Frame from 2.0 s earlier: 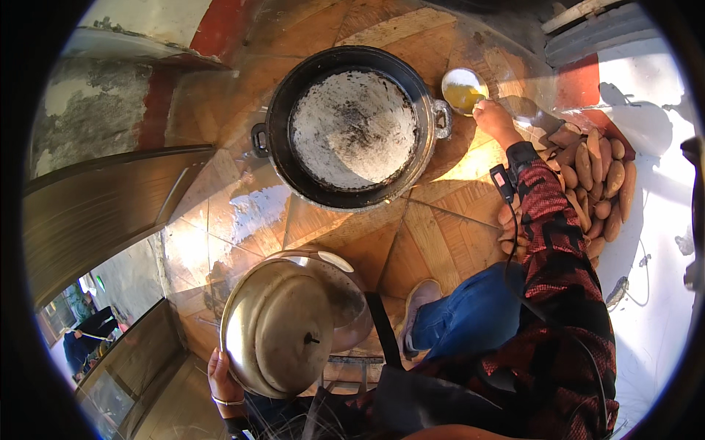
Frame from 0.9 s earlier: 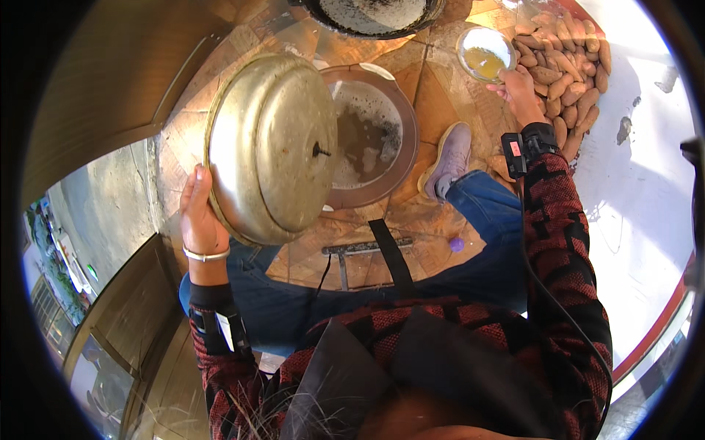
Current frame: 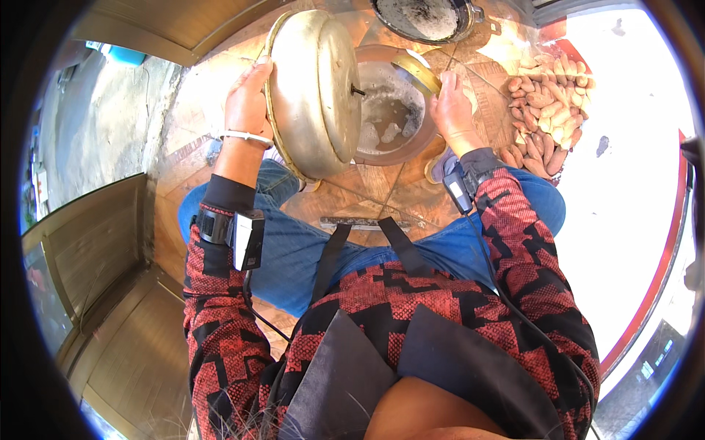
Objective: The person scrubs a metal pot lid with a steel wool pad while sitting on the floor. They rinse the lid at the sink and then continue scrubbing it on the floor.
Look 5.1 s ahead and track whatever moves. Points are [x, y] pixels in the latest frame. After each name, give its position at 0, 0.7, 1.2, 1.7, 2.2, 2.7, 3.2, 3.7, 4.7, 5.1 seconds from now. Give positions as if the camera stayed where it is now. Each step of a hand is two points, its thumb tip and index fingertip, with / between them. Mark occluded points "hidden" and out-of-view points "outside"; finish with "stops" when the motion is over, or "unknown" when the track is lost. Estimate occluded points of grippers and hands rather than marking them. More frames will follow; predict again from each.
domed metal pot lid: [313, 95] [330, 90] [324, 104] [341, 115] [356, 109] [361, 109] [319, 114] [326, 120] [336, 117] [353, 99]
small bowl of yellow soap: [416, 73] [481, 97] [503, 63] stops
steel wool pad: hidden hidden hidden hidden hidden hidden hidden [395, 117] [337, 49] [349, 19]
left hand: [263, 63]/[270, 58] [269, 75]/[279, 73] [286, 83]/[300, 90] [302, 90]/[313, 97] [304, 112]/[315, 121] [325, 132]/[339, 145] [257, 144]/[271, 139] [268, 143]/[278, 138] [303, 116]/[310, 133] [332, 112]/[334, 132]
right hand: [437, 94]/[446, 78] [478, 112]/[472, 112] [492, 90]/[484, 87] [386, 125]/[384, 122] [390, 131]/[387, 126] [399, 134]/[401, 128] [383, 147]/[388, 120] [396, 129]/[403, 125] [338, 72]/[328, 61] [342, 33]/[345, 16]

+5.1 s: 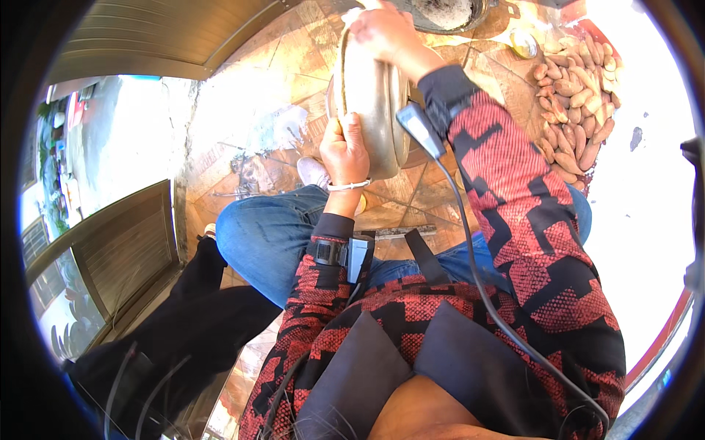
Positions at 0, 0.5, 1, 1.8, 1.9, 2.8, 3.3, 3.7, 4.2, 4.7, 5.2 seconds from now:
domed metal pot lid: [369, 99] [390, 101] [384, 88] [369, 106] [368, 116] [372, 115] [374, 114] [383, 111] [373, 121] [363, 126] [342, 107]
steel wool pad: [355, 18] [373, 63] [392, 120] [359, 125] [381, 89] [429, 90] [433, 113] [429, 119] [420, 130] [421, 120] [388, 114]
left hand: [348, 115]/[354, 133] [368, 117]/[372, 128] [427, 135]/[393, 130] [322, 128]/[322, 125] [319, 130]/[323, 126] [310, 138]/[316, 139] [320, 134]/[329, 137] [361, 112]/[370, 129] [336, 125]/[347, 130] [294, 135]/[306, 131] [290, 103]/[298, 102]
right hand: [350, 33]/[351, 15] [392, 81]/[389, 77] [408, 126]/[403, 118] [372, 139]/[359, 120] [386, 97]/[378, 79] [425, 86]/[422, 80] [431, 111]/[430, 104] [443, 133]/[437, 120] [426, 145]/[433, 120] [419, 132]/[420, 120] [369, 153]/[374, 131]

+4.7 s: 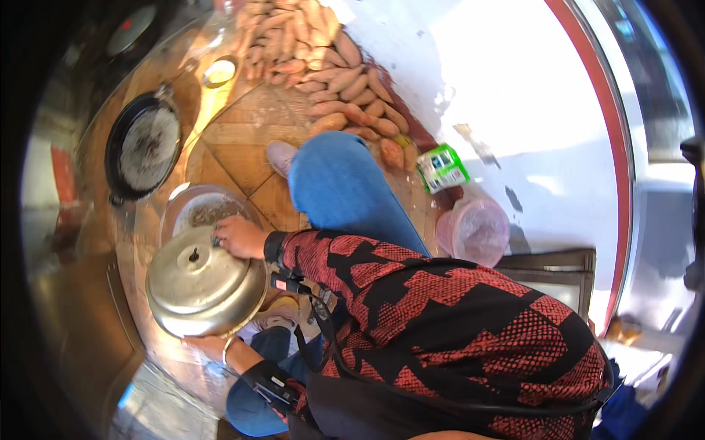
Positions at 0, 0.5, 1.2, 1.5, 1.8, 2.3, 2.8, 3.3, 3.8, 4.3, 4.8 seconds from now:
domed metal pot lid: [205, 283] [188, 284] [196, 272] [185, 265] [168, 281] [174, 286] [173, 284] [172, 286] [173, 280] [172, 278] [167, 275]
steel wool pad: [217, 238] [198, 266] [215, 254] [226, 250] [170, 307] [185, 267] [190, 255] [191, 258] [151, 263] [127, 253] [183, 308]
left hand: [183, 340]/[190, 323] [164, 326]/[170, 313] [171, 310]/[180, 290] [188, 307]/[195, 290] [163, 318]/[163, 308] [158, 329]/[170, 309] [158, 329]/[172, 308] [156, 325]/[171, 310] [163, 321]/[174, 305] [175, 300]/[186, 301] [163, 313]/[182, 306]
right hand: [225, 245]/[217, 237] [222, 296]/[207, 282] [228, 270]/[217, 259] [230, 264]/[229, 250] [188, 318]/[168, 307] [196, 271]/[184, 262] [203, 256]/[189, 251] [203, 257]/[185, 252] [163, 267]/[148, 259] [138, 252]/[129, 252] [200, 312]/[183, 314]

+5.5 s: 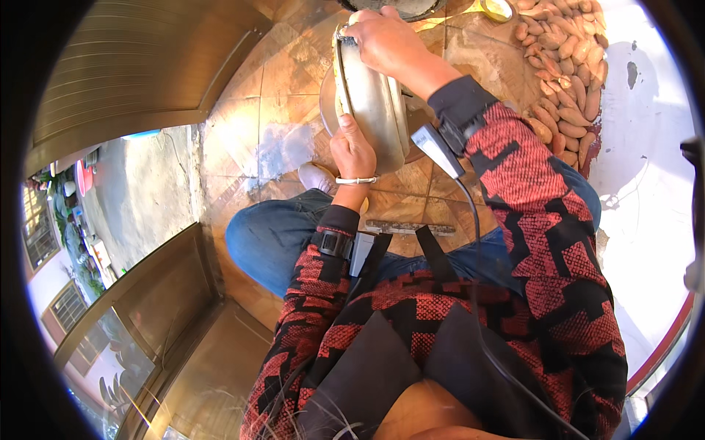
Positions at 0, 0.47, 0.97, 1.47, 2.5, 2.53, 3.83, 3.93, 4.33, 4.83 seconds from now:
domed metal pot lid: [371, 101] [375, 104] [357, 108] [355, 113] [356, 119] [357, 121] stops
steel wool pad: [348, 36] [361, 42] [439, 92] [415, 118] [380, 122] [372, 124] [404, 105] [403, 98] [397, 94] [418, 103]
left hand: [339, 118]/[356, 144] [355, 122]/[365, 139] [302, 130]/[310, 128] [292, 133]/[303, 125] [305, 128]/[312, 125] [307, 128]/[313, 125] [311, 128]/[312, 127] [306, 131]/[314, 129] [294, 140]/[314, 137] [310, 141]/[309, 143]
right hand: [364, 43]/[352, 38] [375, 73]/[361, 67] [431, 96]/[435, 81] [417, 118]/[422, 123] [393, 137]/[382, 112] [387, 137]/[374, 113] [405, 113]/[405, 98] [400, 104]/[400, 91] [388, 95]/[395, 87] [414, 107]/[414, 100]

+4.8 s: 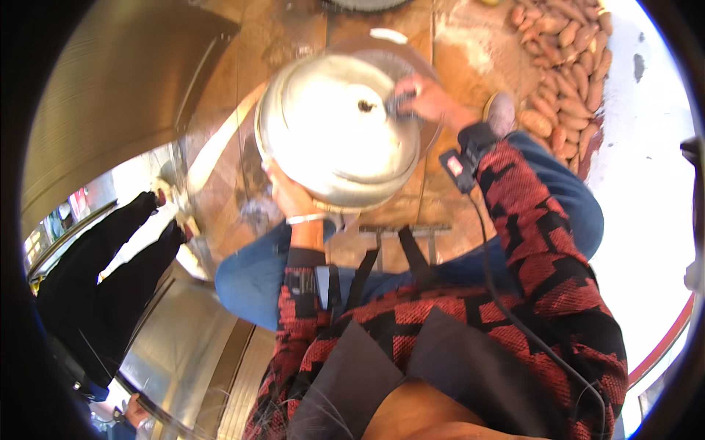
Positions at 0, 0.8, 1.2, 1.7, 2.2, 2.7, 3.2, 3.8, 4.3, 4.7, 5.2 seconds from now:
domed metal pot lid: [337, 131] [308, 125] [333, 109] [398, 90] [425, 53] [421, 69] [398, 92] [395, 105] [383, 132] [378, 132] [386, 130]
steel wool pad: [399, 104] [391, 114] hidden hidden hidden [353, 128] [369, 122] [384, 90] [390, 118] [331, 109] [363, 162]
left hand: [282, 160]/[283, 159] [270, 165]/[287, 158] [236, 155]/[257, 133] [323, 121]/[332, 122] [392, 131]/[387, 105] [368, 139]/[367, 124] [376, 129]/[355, 123] [390, 90]/[370, 76] [394, 118]/[387, 104] [344, 103]/[330, 94] [351, 165]/[356, 150]
right hand: [394, 109]/[393, 101] [398, 135]/[387, 122] [424, 89]/[405, 96] [491, 77]/[456, 61] [477, 112]/[468, 96] [464, 116]/[456, 104] [431, 69]/[429, 72] [441, 70]/[441, 86] [411, 120]/[425, 117] [398, 153]/[424, 133] [396, 193]/[407, 158]

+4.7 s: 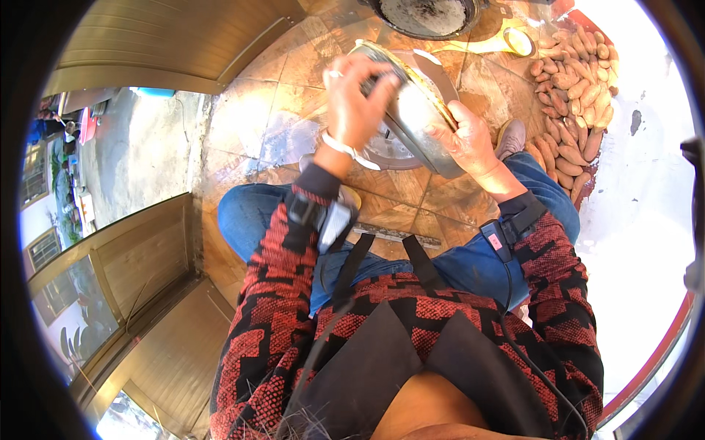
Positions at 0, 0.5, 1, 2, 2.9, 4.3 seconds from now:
domed metal pot lid: [410, 110] [416, 111] [414, 132] [433, 118] stops
steel wool pad: [380, 82] [392, 130] [382, 150] [384, 147] [407, 149] [402, 138]
left hand: [391, 80]/[382, 71] [382, 130]/[389, 119] [402, 161]/[404, 154] [390, 165]/[398, 154] [407, 168]/[415, 159] [412, 153]/[416, 145]
right hand: [421, 128]/[443, 122] [411, 162]/[426, 138] [409, 161]/[418, 140] [457, 97]/[476, 106] [466, 82]/[485, 93] [451, 74]/[463, 87]

